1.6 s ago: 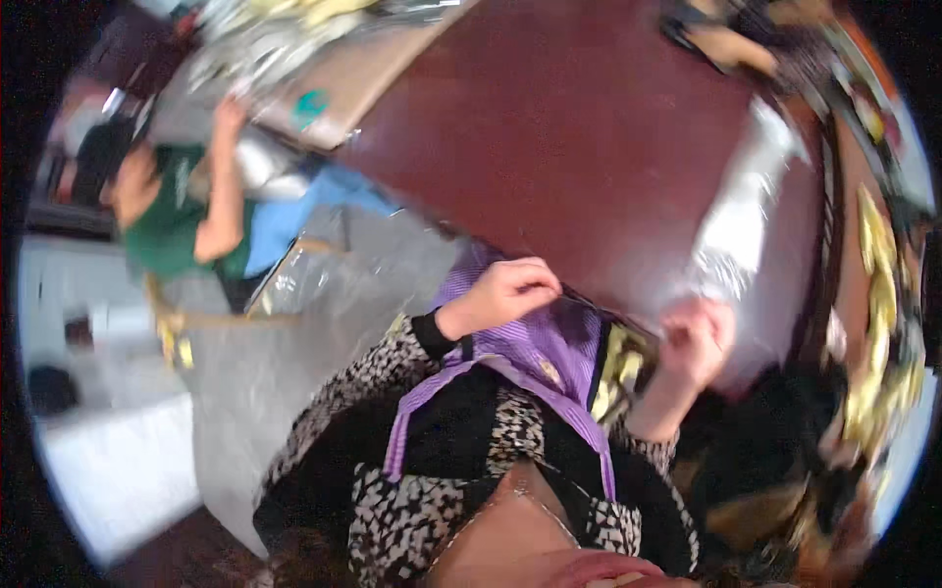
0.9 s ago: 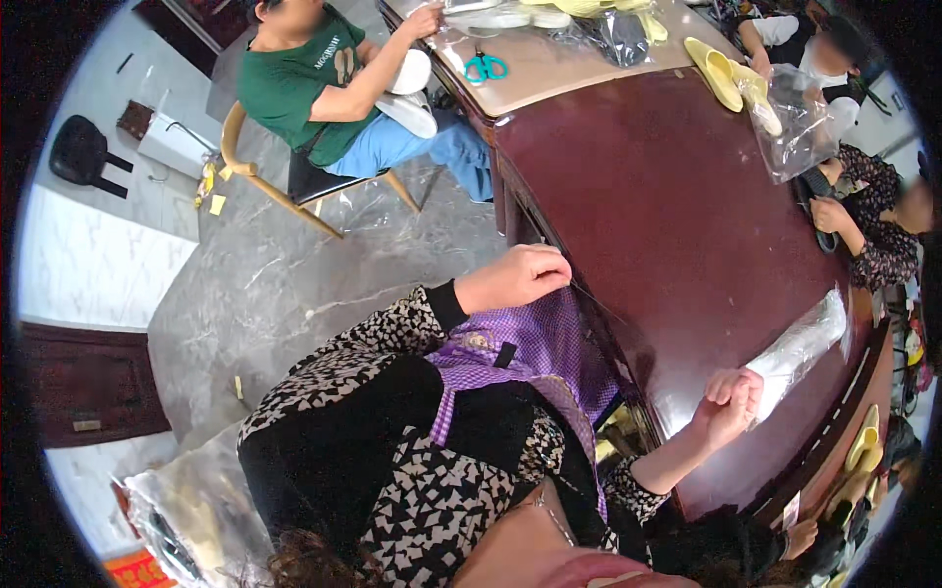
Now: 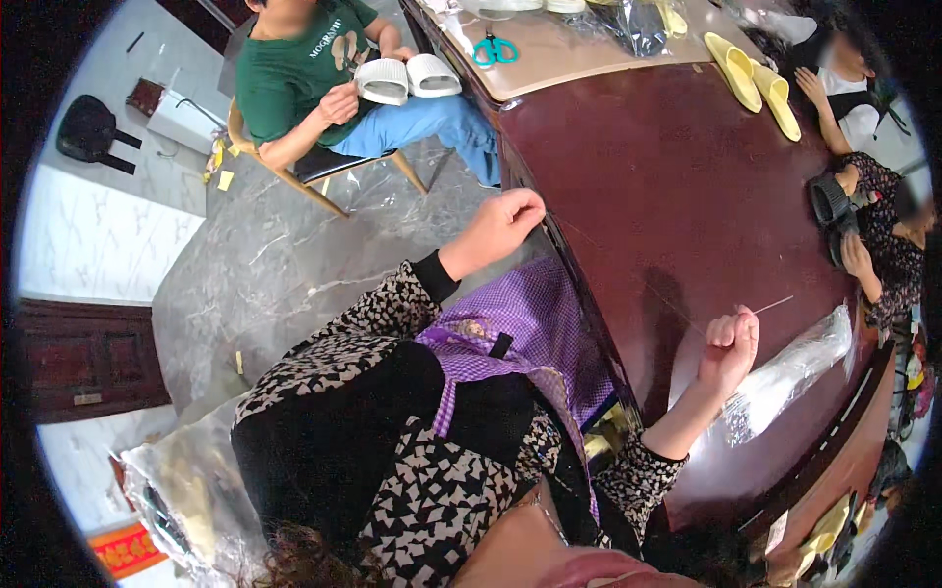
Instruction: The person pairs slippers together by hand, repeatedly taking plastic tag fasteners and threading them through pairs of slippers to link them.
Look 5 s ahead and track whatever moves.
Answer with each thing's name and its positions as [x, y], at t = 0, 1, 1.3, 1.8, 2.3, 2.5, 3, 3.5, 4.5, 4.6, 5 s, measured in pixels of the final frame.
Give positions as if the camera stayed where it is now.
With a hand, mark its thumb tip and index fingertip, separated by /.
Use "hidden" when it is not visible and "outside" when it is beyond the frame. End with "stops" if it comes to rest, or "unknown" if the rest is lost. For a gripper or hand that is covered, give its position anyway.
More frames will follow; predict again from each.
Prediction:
thin plastic tag fastener: [755, 312] [750, 307] [750, 307] [749, 307] [748, 305] [748, 303] [748, 307] [749, 302] [749, 300] [778, 315] hidden
left hand: [540, 217]/[539, 214] [543, 224]/[548, 215] [548, 230]/[552, 218] [547, 230]/[552, 220] [549, 233]/[555, 223] [549, 237]/[554, 225] stops

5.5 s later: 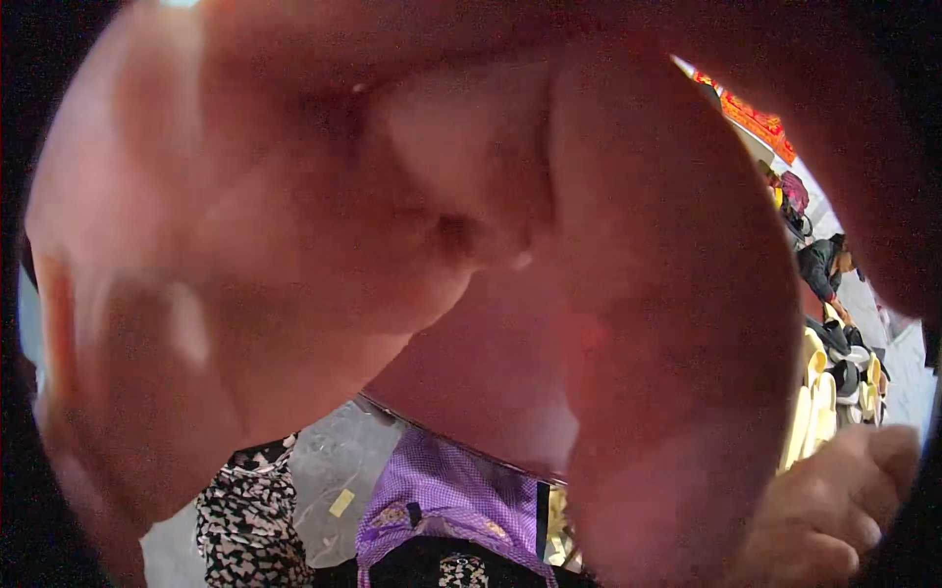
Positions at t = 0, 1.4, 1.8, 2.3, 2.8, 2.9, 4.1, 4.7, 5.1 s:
light grey slide slipper: hidden [395, 303] [430, 320] [479, 377] [479, 377] [479, 377] [479, 377] [479, 377] [479, 385]
light grey slide slipper: hidden [411, 357] [463, 366] [536, 410] stops
thin plastic tag fastener: hidden [570, 336] [582, 332] [598, 328] [634, 377] [624, 398] [588, 360] [596, 335] [587, 338]

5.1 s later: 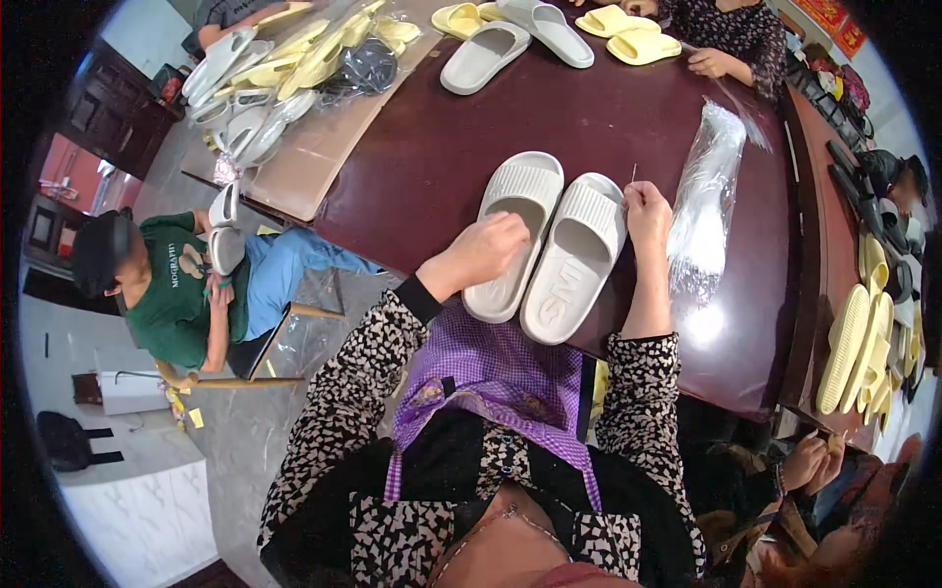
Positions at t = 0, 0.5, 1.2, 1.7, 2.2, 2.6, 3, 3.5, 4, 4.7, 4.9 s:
thin plastic tag fastener: [633, 181] [586, 142] [534, 136] [581, 142] [572, 150] [558, 153] [554, 157] [555, 159] [556, 162] [554, 159] [562, 177]
left hand: [521, 244]/[522, 241] [531, 222]/[536, 217] [538, 223]/[540, 219] [532, 199]/[539, 181] [553, 161]/[556, 158] [546, 150]/[549, 156] [545, 152]/[549, 154] [546, 155]/[549, 157] [550, 160]/[552, 161] [517, 144]/[522, 137] [473, 151]/[475, 141]
right hand: [632, 189]/[631, 189] [588, 151]/[584, 148] [543, 142]/[543, 147] [582, 150]/[580, 149] [578, 154]/[574, 151] [567, 162]/[565, 162] [562, 165]/[561, 165] [561, 165]/[560, 164] [564, 165]/[563, 165] [596, 175]/[593, 170] [579, 250]/[580, 239]

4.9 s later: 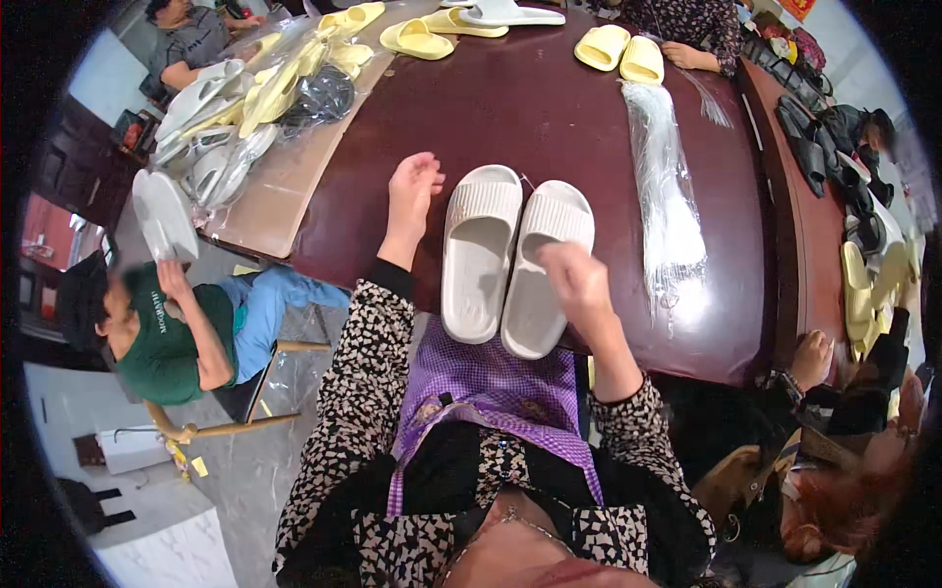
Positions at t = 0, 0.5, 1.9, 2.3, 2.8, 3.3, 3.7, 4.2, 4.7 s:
light grey slide slipper: [478, 253] [471, 238] [803, 161] stops
light grey slide slipper: [545, 270] [540, 250] [835, 208] stops
left hand: [436, 168]/[437, 158] [434, 194]/[436, 186] [434, 191]/[438, 185] [522, 244]/[526, 236] [599, 309]/[603, 301] [632, 314]/[641, 308] [629, 308]/[640, 302] [629, 306]/[638, 301] [638, 319]/[641, 319]
right hand: [554, 252]/[553, 241] [495, 235]/[517, 240] [661, 300]/[666, 298] [653, 305]/[658, 307] [654, 313]/[656, 316] [644, 329]/[645, 331] [641, 324]/[642, 325] [649, 293]/[652, 282] [644, 284]/[648, 269]

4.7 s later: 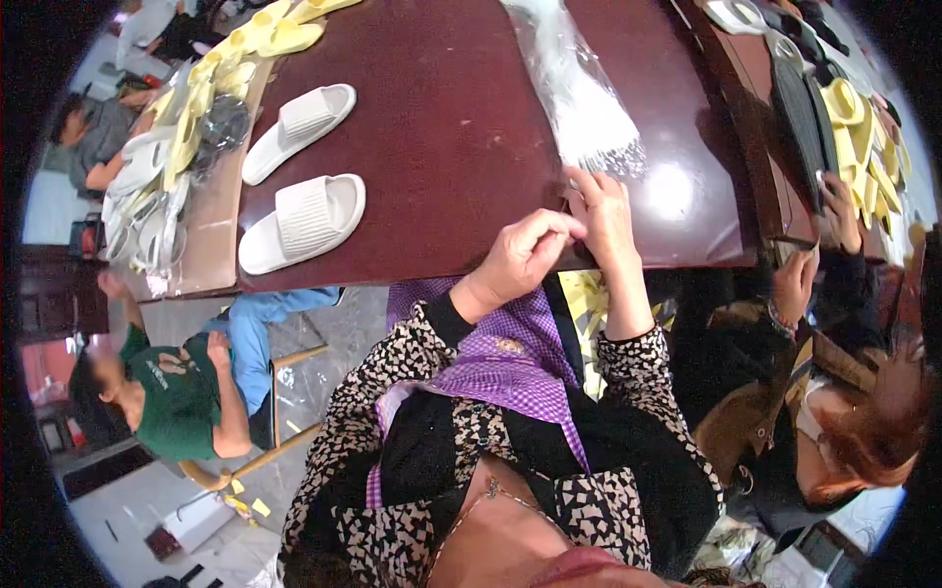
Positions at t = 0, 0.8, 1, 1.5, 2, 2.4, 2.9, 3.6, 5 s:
light grey slide slipper: [303, 222] [303, 222] [303, 222] [303, 222] [323, 199] [327, 152] [435, 167] [434, 175] [434, 175]
light grey slide slipper: [300, 131] [300, 131] [300, 131] [300, 131] [300, 131] [296, 123] [364, 178] [348, 193] [383, 184]
thin plastic tag fastener: [568, 220] [409, 293] [377, 308] [351, 249] [488, 120] [501, 118] [479, 144] [486, 99] [474, 83]
left hand: [562, 234]/[566, 233] [312, 311]/[319, 305] [307, 304]/[312, 299] [287, 254]/[286, 236] [299, 180]/[296, 175] [301, 137]/[296, 136] [399, 161]/[384, 165] [404, 238]/[405, 226] [395, 164]/[396, 162]
right hand: [574, 191]/[572, 174] [574, 175]/[571, 164] [496, 221]/[470, 204] [414, 263]/[402, 261] [499, 84]/[485, 82] [536, 84]/[516, 82] [519, 89]/[498, 89] [484, 125]/[464, 129] [477, 89]/[497, 103]

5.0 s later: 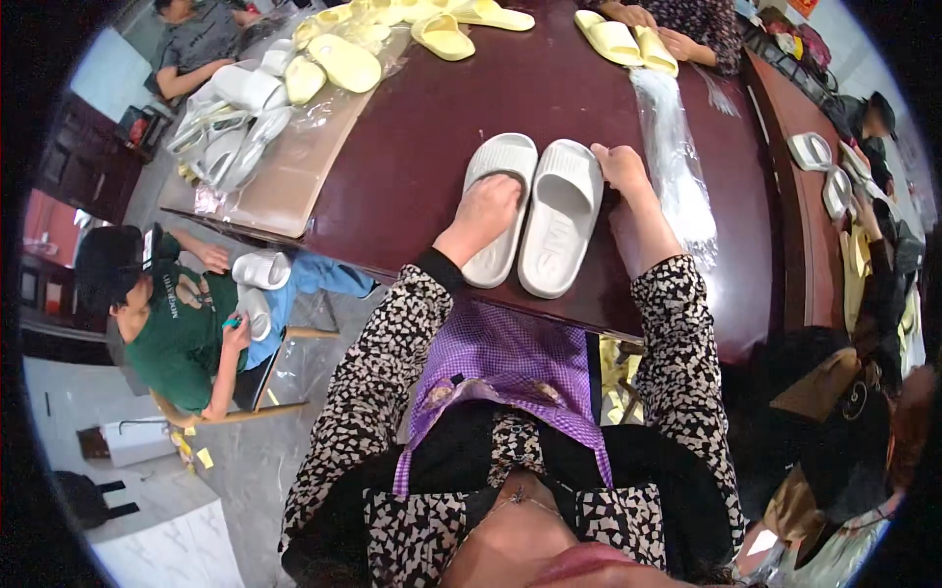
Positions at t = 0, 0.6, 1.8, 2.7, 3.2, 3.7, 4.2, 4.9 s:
light grey slide slipper: [561, 218] [551, 219] [551, 240] [551, 240] [551, 240] [551, 240] [551, 240] [556, 224]
thin plastic tag fastener: [598, 147] [515, 106] [548, 132] [547, 140] [544, 145] [544, 150] [542, 153] hidden
left hand: [513, 192]/[512, 191] [511, 195]/[513, 194] [538, 146]/[539, 141] [536, 140]/[540, 142] [536, 142]/[541, 145] [539, 147]/[542, 150] [539, 151]/[542, 156] [451, 153]/[455, 150]
right hand: [592, 152]/[602, 169] [522, 113]/[523, 114] [548, 141]/[546, 141] [554, 147]/[549, 147] [550, 150]/[546, 148] [549, 153]/[548, 154] [551, 155]/[548, 154] [547, 216]/[555, 206]

